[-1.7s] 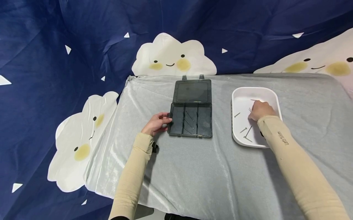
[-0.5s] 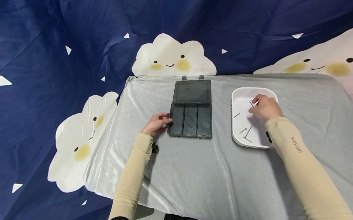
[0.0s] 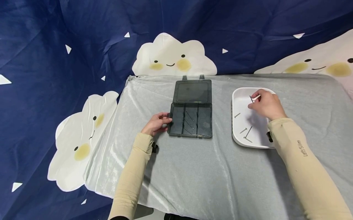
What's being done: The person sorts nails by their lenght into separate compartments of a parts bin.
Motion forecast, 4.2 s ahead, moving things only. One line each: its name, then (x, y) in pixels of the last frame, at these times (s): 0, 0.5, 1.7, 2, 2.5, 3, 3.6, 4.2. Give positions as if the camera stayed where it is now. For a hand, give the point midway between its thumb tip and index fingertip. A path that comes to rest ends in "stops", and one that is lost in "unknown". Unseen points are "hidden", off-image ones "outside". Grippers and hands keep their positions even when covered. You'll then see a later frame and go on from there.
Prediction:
long dark nail: (252, 100) (248, 94) (216, 91) (208, 94) (195, 102) (191, 105) (190, 110) (189, 115)
right hand: (254, 101) (250, 96) (221, 95) (212, 98) (203, 101) (198, 105) (197, 110) (201, 109)

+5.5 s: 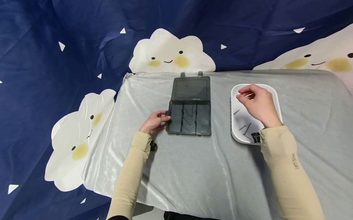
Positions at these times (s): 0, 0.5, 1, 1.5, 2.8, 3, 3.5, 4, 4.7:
long dark nail: (247, 129) (247, 129) (247, 129) (245, 131) (252, 131) (252, 131) (252, 132) (254, 129) (255, 124)
right hand: (243, 94) (252, 112) (253, 127) (251, 131) (261, 134) (260, 134) (260, 134) (260, 132) (261, 125)

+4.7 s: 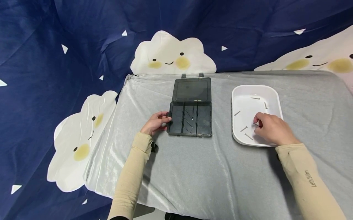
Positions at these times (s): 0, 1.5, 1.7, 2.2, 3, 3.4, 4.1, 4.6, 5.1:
long dark nail: (255, 125) (244, 110) (239, 108) (221, 109) (195, 114) (193, 116) (192, 119) stops
right hand: (262, 126) (249, 111) (243, 110) (223, 111) (200, 116) (198, 117) (198, 119) (200, 118) (217, 117)

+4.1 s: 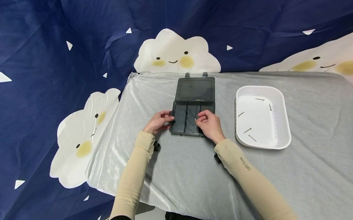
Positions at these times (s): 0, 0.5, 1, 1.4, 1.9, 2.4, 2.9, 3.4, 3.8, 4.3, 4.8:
short brass-colored nail: (252, 138) (252, 138) (252, 138) (252, 138) (252, 138) (252, 137) (252, 137) (252, 134) (254, 128) (247, 116) (232, 114)
right hand: (201, 119) (204, 118) (221, 118) (247, 123) (257, 136) (257, 137) (258, 140) (258, 137) (261, 131) (251, 117) (236, 115)

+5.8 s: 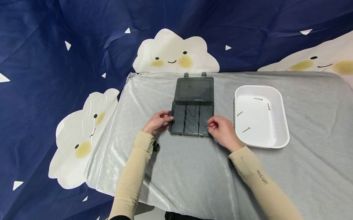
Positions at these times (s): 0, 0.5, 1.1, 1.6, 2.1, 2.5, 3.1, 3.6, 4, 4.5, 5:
short brass-colored nail: (246, 130) (246, 130) (246, 130) (246, 130) (246, 130) (246, 130) (247, 131) (249, 130) (249, 124) (243, 116) (229, 109)
right hand: (213, 126) (214, 126) (230, 118) (253, 127) (251, 131) (252, 131) (254, 133) (255, 131) (255, 125) (247, 116) (235, 110)

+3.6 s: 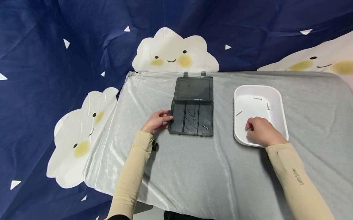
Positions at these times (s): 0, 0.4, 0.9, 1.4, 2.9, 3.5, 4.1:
short brass-colored nail: (248, 130) (248, 124) (243, 116) (229, 109) (206, 119) (202, 115) (202, 115)
right hand: (254, 131) (255, 124) (247, 116) (234, 110) (210, 119) (222, 107) (247, 108)

